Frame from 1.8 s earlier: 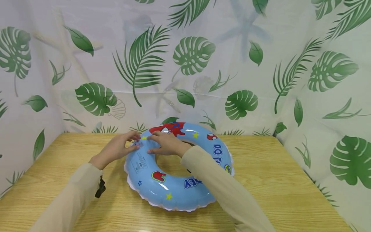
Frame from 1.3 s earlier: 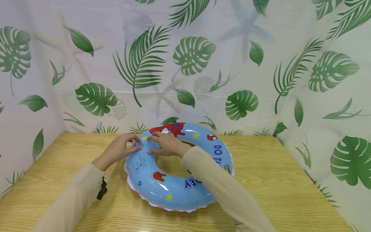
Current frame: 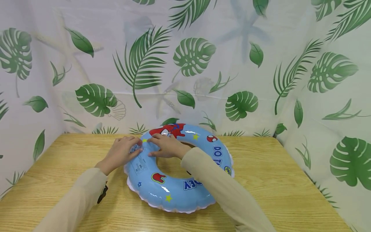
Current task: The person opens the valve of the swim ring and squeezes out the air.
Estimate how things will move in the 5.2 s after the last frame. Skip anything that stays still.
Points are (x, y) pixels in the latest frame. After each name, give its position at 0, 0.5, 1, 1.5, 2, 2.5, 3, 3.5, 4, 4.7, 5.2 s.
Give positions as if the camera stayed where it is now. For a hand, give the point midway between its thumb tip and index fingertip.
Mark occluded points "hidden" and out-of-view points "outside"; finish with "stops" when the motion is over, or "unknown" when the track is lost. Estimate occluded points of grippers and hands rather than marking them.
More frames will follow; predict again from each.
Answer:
left hand: (152, 145) (152, 146) (152, 147) (153, 148) (153, 149) (154, 150) stops

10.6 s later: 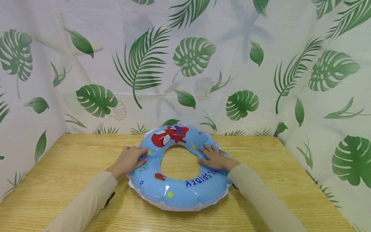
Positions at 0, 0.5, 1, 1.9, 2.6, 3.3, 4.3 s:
right hand: (203, 150) (205, 152) (204, 163) unknown

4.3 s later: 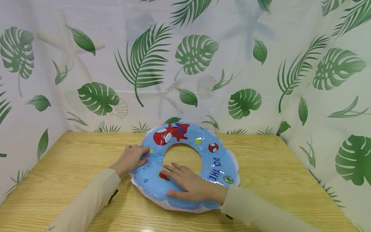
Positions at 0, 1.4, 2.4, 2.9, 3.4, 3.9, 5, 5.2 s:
left hand: (158, 154) (158, 154) (158, 154) (157, 154) (168, 156) (179, 174) unknown
right hand: (171, 175) (164, 199) (165, 197) (182, 176) (203, 161) (208, 160) unknown

